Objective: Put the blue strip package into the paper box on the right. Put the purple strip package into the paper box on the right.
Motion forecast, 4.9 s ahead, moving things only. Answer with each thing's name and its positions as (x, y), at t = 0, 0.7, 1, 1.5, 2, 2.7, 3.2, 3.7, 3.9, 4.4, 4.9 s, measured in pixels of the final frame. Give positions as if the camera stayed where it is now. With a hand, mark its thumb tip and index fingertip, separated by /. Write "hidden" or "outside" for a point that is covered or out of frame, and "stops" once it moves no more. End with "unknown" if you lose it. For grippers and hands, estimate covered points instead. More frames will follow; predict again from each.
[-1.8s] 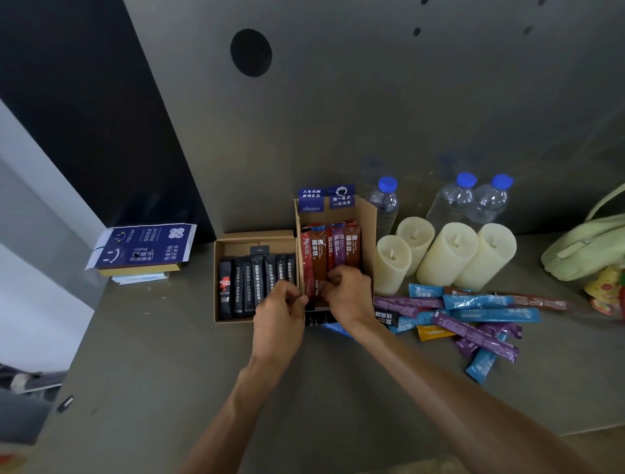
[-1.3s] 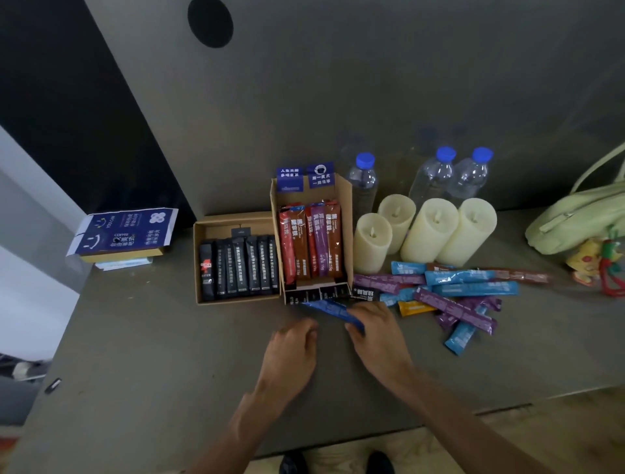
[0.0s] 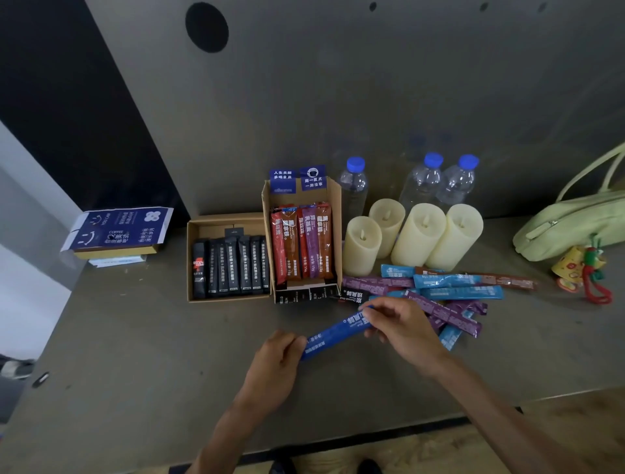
dark blue strip package: (335, 333) (313, 243) (317, 236) (310, 229) (313, 231) (316, 236) stops
purple strip package: (444, 314) (444, 314) (444, 314) (444, 314) (444, 314) (446, 315) (429, 342) (419, 328) (421, 313) (410, 286) (321, 254)
left hand: (303, 339)/(304, 356) (310, 270)/(308, 267) (313, 264)/(307, 252) (309, 275)/(308, 231) (312, 277)/(311, 231) (419, 314)/(431, 297) (410, 318)/(417, 308) (406, 335)/(402, 326) (411, 326)/(403, 311) (389, 319)/(394, 316) (317, 289)/(323, 285)
right hand: (365, 312)/(359, 314) (339, 280)/(340, 289) (339, 279)/(339, 285) (339, 279)/(340, 284) (344, 282)/(341, 284) (484, 339)/(469, 317) (466, 313)/(460, 305) (445, 318)/(445, 329) (453, 308)/(451, 302) (424, 272)/(421, 267) (321, 279)/(323, 284)

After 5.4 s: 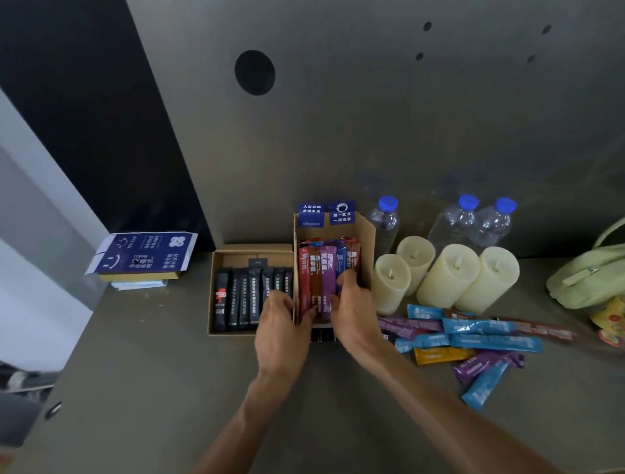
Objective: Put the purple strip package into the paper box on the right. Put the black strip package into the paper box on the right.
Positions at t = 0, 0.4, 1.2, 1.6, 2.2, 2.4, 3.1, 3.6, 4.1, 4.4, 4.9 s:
black strip package: (388, 337) (388, 337) (382, 337) (380, 337) (409, 362) (411, 357) (357, 273) stops
light blue strip package: (485, 383) (485, 383) (485, 383) (485, 383) (485, 383) (485, 383) (485, 383) (485, 383) (485, 383) (485, 383) (499, 380)
left hand: (312, 310)/(294, 308) (308, 307)/(294, 308) (313, 347)/(305, 345) (345, 387)/(346, 374) (390, 373)/(392, 349) (392, 377)/(392, 369) (352, 291)/(350, 292) (352, 299)/(343, 282) (340, 307)/(346, 263) (374, 304)/(365, 281) (487, 400)/(471, 388)
right hand: (325, 296)/(336, 277) (322, 301)/(327, 279) (344, 330)/(347, 328) (382, 352)/(387, 330) (420, 368)/(420, 352) (427, 353)/(423, 333) (370, 319)/(366, 328) (369, 318)/(362, 322) (367, 318)/(364, 328) (386, 335)/(381, 338) (522, 401)/(516, 398)

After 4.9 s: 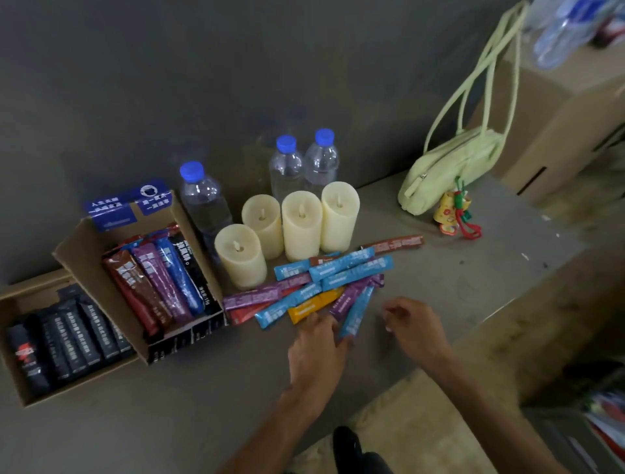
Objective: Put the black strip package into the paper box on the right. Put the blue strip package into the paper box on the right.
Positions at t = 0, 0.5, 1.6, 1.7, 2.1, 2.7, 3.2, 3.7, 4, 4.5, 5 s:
light blue strip package: (356, 311) (362, 311) (143, 307) (133, 307) (122, 294) (127, 288) (128, 287) (130, 293) stops
left hand: (354, 332)/(340, 326) (340, 311)/(341, 311) (120, 336)/(111, 321) (120, 337)/(114, 323) (119, 337)/(110, 317) (122, 336)/(110, 315) (121, 337)/(111, 315) (124, 346)/(116, 340) (250, 346)/(259, 335) (336, 363)/(340, 327) (338, 309)/(335, 283)
right hand: (385, 316)/(380, 316) (371, 315)/(365, 294) (163, 328)/(166, 329) (153, 325)/(157, 321) (143, 312)/(144, 308) (148, 315)/(151, 310) (149, 315)/(148, 313) (157, 333)/(160, 336) (283, 338)/(278, 340) (388, 288)/(387, 277) (378, 273)/(375, 268)

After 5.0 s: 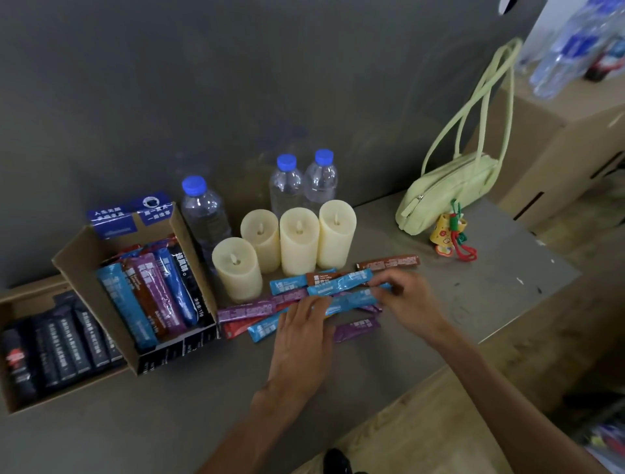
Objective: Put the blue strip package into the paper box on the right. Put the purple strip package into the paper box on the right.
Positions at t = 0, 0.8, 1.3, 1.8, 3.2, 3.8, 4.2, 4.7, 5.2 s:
light blue strip package: (352, 300) (267, 298) (166, 290) (165, 287) (167, 272) (169, 291) stops
purple strip package: (355, 328) (355, 328) (355, 328) (355, 328) (355, 328) (355, 328) (340, 334) (345, 331) (334, 304)
left hand: (330, 327)/(328, 300) (262, 332)/(266, 333) (170, 317)/(168, 318) (179, 323)/(171, 303) (185, 334)/(165, 280) (191, 334)/(171, 288) (316, 334)/(317, 327) (324, 336)/(324, 324) (316, 324)/(319, 336)
right hand: (372, 292)/(369, 287) (271, 310)/(273, 316) (208, 317)/(205, 316) (212, 316)/(209, 315) (212, 317)/(209, 314) (256, 328)/(250, 319) (362, 325)/(353, 322) (361, 313)/(361, 315) (332, 294)/(332, 294)

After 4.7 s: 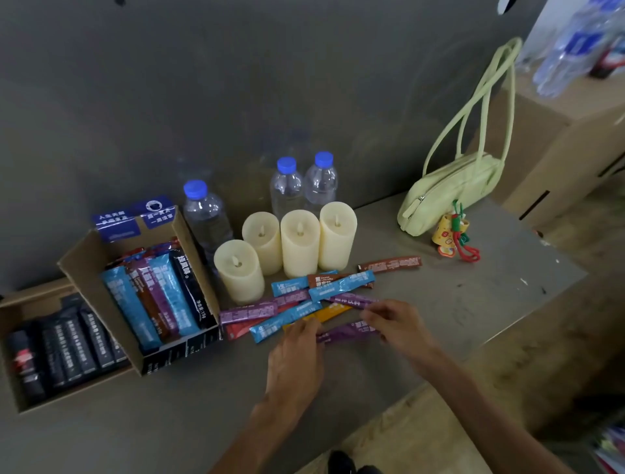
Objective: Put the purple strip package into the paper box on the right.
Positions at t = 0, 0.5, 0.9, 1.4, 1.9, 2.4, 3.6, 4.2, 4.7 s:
purple strip package: (347, 332) (328, 307) (257, 315) (124, 319) (135, 306) (135, 298) (150, 296) stops
purple strip package: (249, 313) (249, 313) (249, 313) (249, 313) (249, 313) (249, 313) (249, 313) (250, 311) (270, 312)
left hand: (325, 337)/(325, 325) (317, 325)/(320, 337) (265, 334)/(265, 352) (127, 348)/(114, 359) (125, 347)/(115, 352) (126, 347)/(116, 351) (150, 357)/(135, 369) (223, 352)/(218, 350) (253, 356)/(254, 353)
right hand: (363, 314)/(363, 316) (332, 296)/(332, 296) (281, 307)/(277, 310) (159, 327)/(161, 321) (158, 311)/(165, 307) (160, 335)/(150, 285) (266, 331)/(261, 322) (280, 304)/(271, 296) (306, 292)/(303, 298)

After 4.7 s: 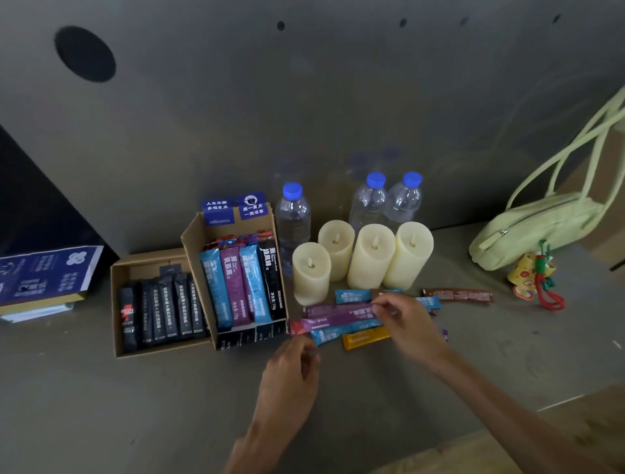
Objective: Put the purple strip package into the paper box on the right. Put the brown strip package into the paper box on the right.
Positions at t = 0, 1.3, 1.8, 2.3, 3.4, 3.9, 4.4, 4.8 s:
purple strip package: (337, 318) (266, 289) (270, 278) (271, 273) (278, 285) stops
brown strip package: (458, 295) (458, 295) (458, 295) (458, 295) (458, 295) (458, 295) (478, 303) (496, 305)
left hand: (318, 356)/(321, 353) (258, 323)/(255, 324) (267, 303)/(265, 303) (270, 314)/(267, 285) (289, 312)/(286, 308) (448, 313)/(452, 298) (459, 299)/(463, 292) (487, 304)/(492, 307)
right hand: (373, 305)/(370, 310) (288, 294)/(284, 284) (281, 306)/(277, 296) (284, 306)/(279, 298) (345, 335)/(340, 325) (493, 342)/(483, 338) (514, 314)/(504, 302) (533, 297)/(529, 299)

